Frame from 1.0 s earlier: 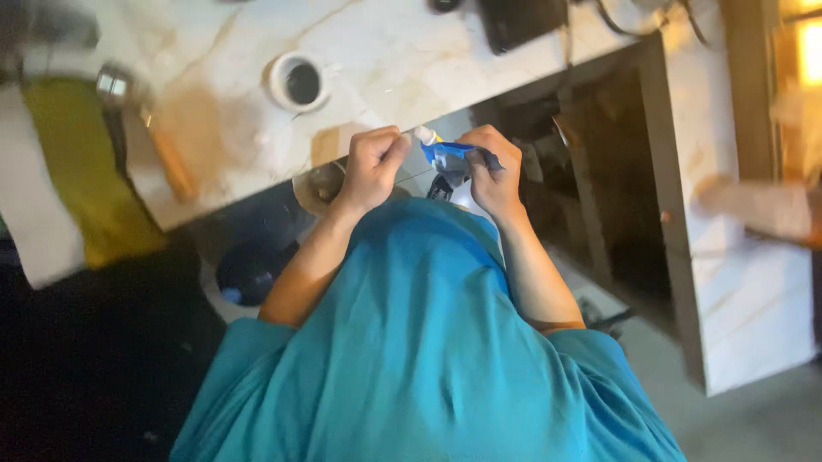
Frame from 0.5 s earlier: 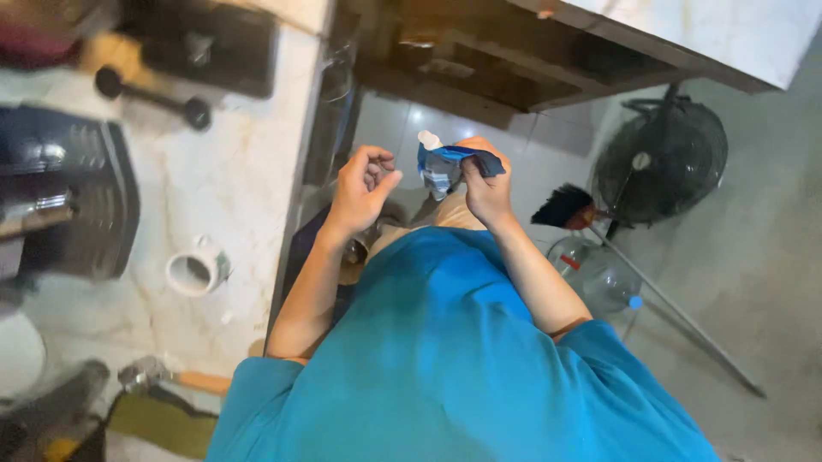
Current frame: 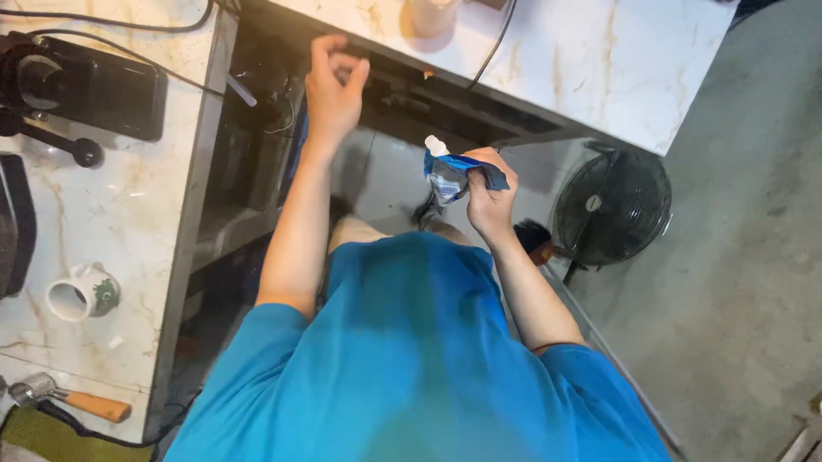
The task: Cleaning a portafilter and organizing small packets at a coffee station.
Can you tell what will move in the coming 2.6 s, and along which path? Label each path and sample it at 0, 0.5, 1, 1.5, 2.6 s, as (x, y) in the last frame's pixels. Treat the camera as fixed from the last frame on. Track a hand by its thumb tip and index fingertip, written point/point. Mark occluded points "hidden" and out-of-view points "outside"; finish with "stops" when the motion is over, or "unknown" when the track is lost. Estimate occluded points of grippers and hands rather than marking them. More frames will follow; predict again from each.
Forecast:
blue spouted pouch with white cap: (456, 173) (442, 197) (443, 184) (434, 198) (382, 189)
left hand: (362, 68)/(346, 42) (398, 24)/outside (397, 2)/outside unknown
right hand: (467, 166)/(459, 164) (453, 190)/(446, 184) (455, 179)/(446, 173) (447, 183)/(435, 187) (390, 175)/(383, 177)

